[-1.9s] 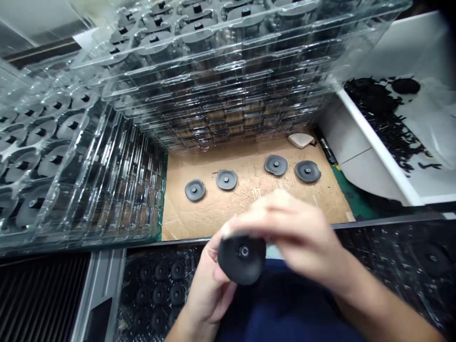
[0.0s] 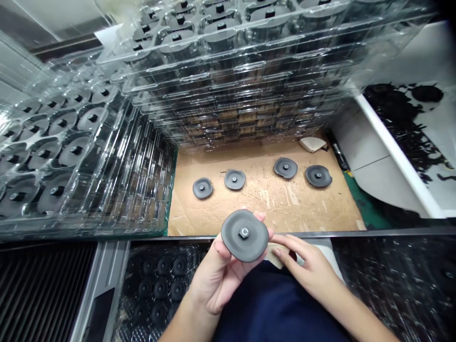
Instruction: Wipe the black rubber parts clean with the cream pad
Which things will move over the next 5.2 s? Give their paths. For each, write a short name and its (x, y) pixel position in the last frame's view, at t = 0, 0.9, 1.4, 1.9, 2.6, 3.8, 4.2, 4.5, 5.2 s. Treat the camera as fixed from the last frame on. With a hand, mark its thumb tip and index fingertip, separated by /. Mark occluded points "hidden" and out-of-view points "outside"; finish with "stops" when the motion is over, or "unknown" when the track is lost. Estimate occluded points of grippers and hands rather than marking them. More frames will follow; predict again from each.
black rubber disc: (244, 235) (246, 240) (244, 257) (261, 269) (266, 258) (246, 242) (247, 237) (240, 239) (260, 265)
cream wedge-shaped pad: (275, 253) (289, 238) (244, 243) (260, 249) (313, 236) (270, 206) (276, 224) (250, 266) (276, 228)
left hand: (222, 243)/(243, 213) (253, 254)/(239, 209) (247, 257)/(244, 218) (253, 263)/(264, 232) (254, 258)/(270, 230) (233, 249)/(248, 219) (230, 242)/(246, 215) (241, 244)/(241, 214) (249, 257)/(261, 232)
right hand: (273, 247)/(263, 241) (292, 233)/(280, 224) (254, 255)/(232, 243) (280, 241)/(252, 247) (319, 244)/(291, 226) (275, 211)/(257, 211) (277, 223)/(266, 217) (247, 260)/(227, 258) (264, 237)/(239, 245)

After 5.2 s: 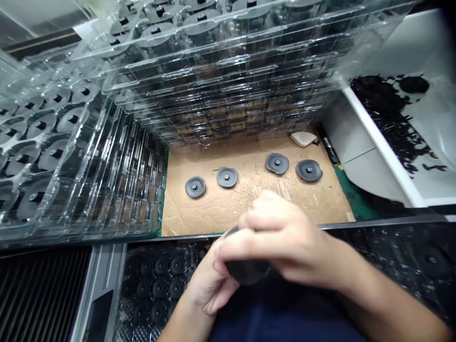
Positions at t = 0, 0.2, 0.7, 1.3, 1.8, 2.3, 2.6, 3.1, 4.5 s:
black rubber disc: (247, 262) (235, 247) (246, 256) (228, 229) (226, 228) (211, 250) (200, 273) (211, 280) outside
cream wedge-shaped pad: (267, 225) (274, 215) (240, 224) (243, 253) (295, 212) (206, 264) (238, 231) (264, 204) (262, 202)
left hand: (234, 255)/(250, 229) (211, 257)/(239, 220) (227, 251)/(248, 223) (230, 254)/(216, 208) (232, 245)/(216, 207) (213, 260)/(210, 220) (194, 288)/(203, 229) (185, 289)/(214, 242) outside/(201, 310)
right hand: (248, 235)/(225, 243) (272, 213)/(260, 206) (272, 239)/(247, 229) (253, 269)/(230, 252) (279, 220)/(264, 199) (216, 280)/(192, 276) (229, 228)/(205, 228) (271, 209)/(262, 200) outside

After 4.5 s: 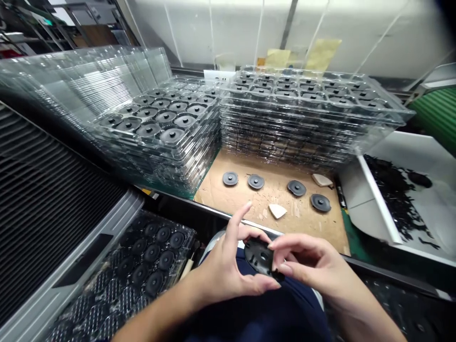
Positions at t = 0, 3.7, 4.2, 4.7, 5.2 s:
black rubber disc: hidden outside (343, 173) (273, 204) (250, 177)
right hand: (276, 267)/(269, 251) outside (342, 185)/(363, 136) (272, 219)/(284, 192) (273, 208)/(271, 199)

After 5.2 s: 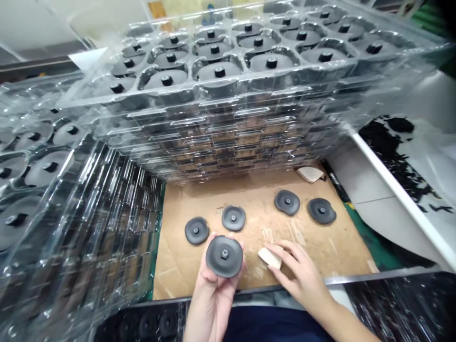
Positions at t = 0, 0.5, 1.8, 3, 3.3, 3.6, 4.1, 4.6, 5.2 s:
cream wedge-shaped pad: (270, 256) (247, 303) (313, 300) (330, 299) (283, 314) (327, 298) (311, 320) (265, 338) outside
black rubber disc: (224, 256) (217, 290) outside outside (266, 339) (258, 305) (266, 310) (260, 333) outside
left hand: (203, 269)/(214, 236) (213, 318)/(202, 264) outside/(264, 305) outside/(243, 303) outside/(242, 282) (238, 330)/(239, 271) (255, 327)/(249, 273) (283, 337)/(263, 277) outside/(284, 286)
right hand: (275, 263)/(267, 247) (250, 319)/(229, 305) outside outside/(314, 314) outside (341, 291)/(310, 299) (316, 301)/(295, 289) outside outside

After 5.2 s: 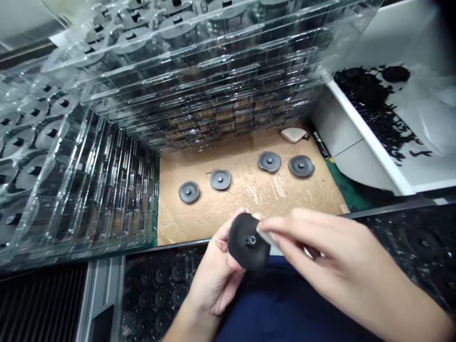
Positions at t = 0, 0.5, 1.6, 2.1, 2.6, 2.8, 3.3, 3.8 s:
cream wedge-shaped pad: (269, 237) hidden (257, 215) (208, 242) (216, 257) (262, 217) (279, 226) (238, 245)
black rubber disc: (249, 241) (252, 267) (225, 241) (226, 259) (235, 262) (227, 255) (236, 262) (230, 256)
left hand: (255, 251)/(243, 210) (257, 260)/(265, 235) (202, 249)/(223, 212) (229, 253)/(228, 215) (239, 255)/(242, 221) (215, 265)/(230, 221) (225, 274)/(242, 229) (228, 281)/(228, 226)
right hand: (268, 236)/(251, 237) (243, 232)/(224, 236) (259, 213)/(252, 206) (217, 257)/(196, 244) (234, 262)/(211, 271) (265, 216)/(250, 206) (277, 233)/(259, 216) (255, 275)/(235, 252)

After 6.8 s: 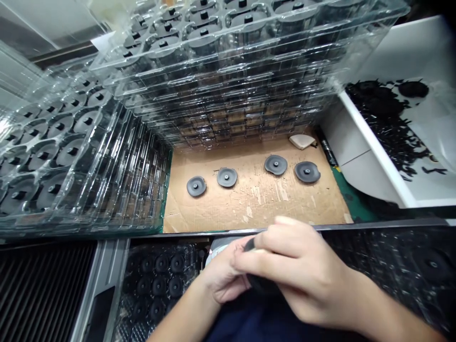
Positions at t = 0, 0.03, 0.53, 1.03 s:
cream wedge-shaped pad: hidden hidden (311, 229) (279, 230)
black rubber disc: (259, 266) (263, 270) (254, 251) (247, 239)
left hand: (266, 254)/(265, 243) (270, 258)/(268, 243) (231, 245)/(249, 224) (235, 244)/(245, 217)
right hand: (271, 270)/(242, 285) (270, 269)/(244, 286) (314, 224)/(301, 214) (278, 237)/(265, 220)

